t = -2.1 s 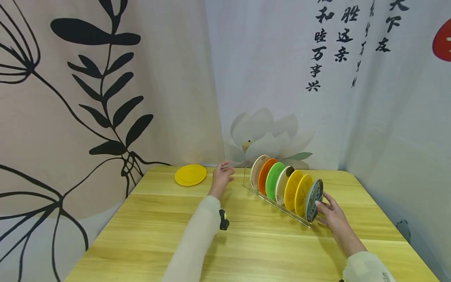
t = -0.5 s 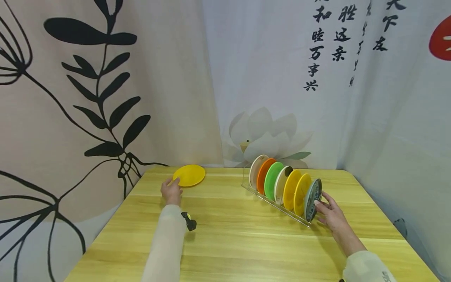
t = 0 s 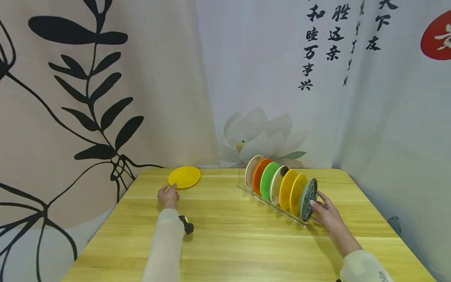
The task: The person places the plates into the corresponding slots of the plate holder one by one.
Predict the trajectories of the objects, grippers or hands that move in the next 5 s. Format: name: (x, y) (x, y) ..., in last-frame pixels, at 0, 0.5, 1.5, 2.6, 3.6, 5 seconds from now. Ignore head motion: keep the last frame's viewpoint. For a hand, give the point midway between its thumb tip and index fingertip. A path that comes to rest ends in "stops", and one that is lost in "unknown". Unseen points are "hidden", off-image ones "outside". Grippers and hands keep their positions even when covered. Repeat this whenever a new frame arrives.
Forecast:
yellow plate: (185, 177) (185, 177) (184, 176) (176, 182) (191, 166) (224, 155)
left hand: (167, 185) (168, 187) (172, 185) (163, 187) (173, 169) (207, 156)

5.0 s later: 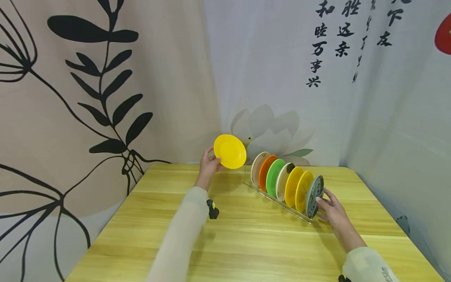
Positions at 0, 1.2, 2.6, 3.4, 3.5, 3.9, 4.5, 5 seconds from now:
yellow plate: (230, 151) (246, 155) (251, 159) (252, 158) (251, 157) (254, 152) stops
wire plate rack with colorful plates: (284, 184) (284, 184) (284, 184) (282, 183) (281, 183) (275, 182) stops
left hand: (214, 152) (231, 153) (244, 167) (246, 169) (246, 168) (241, 168) (245, 173) (263, 188)

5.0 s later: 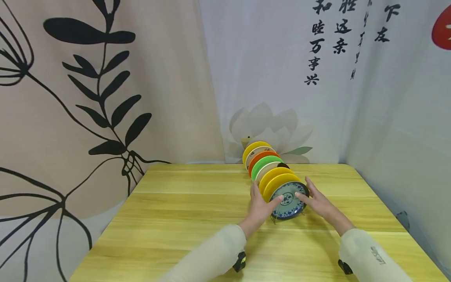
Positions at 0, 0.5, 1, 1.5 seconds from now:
right hand: (297, 184) (295, 187) (287, 189) unknown

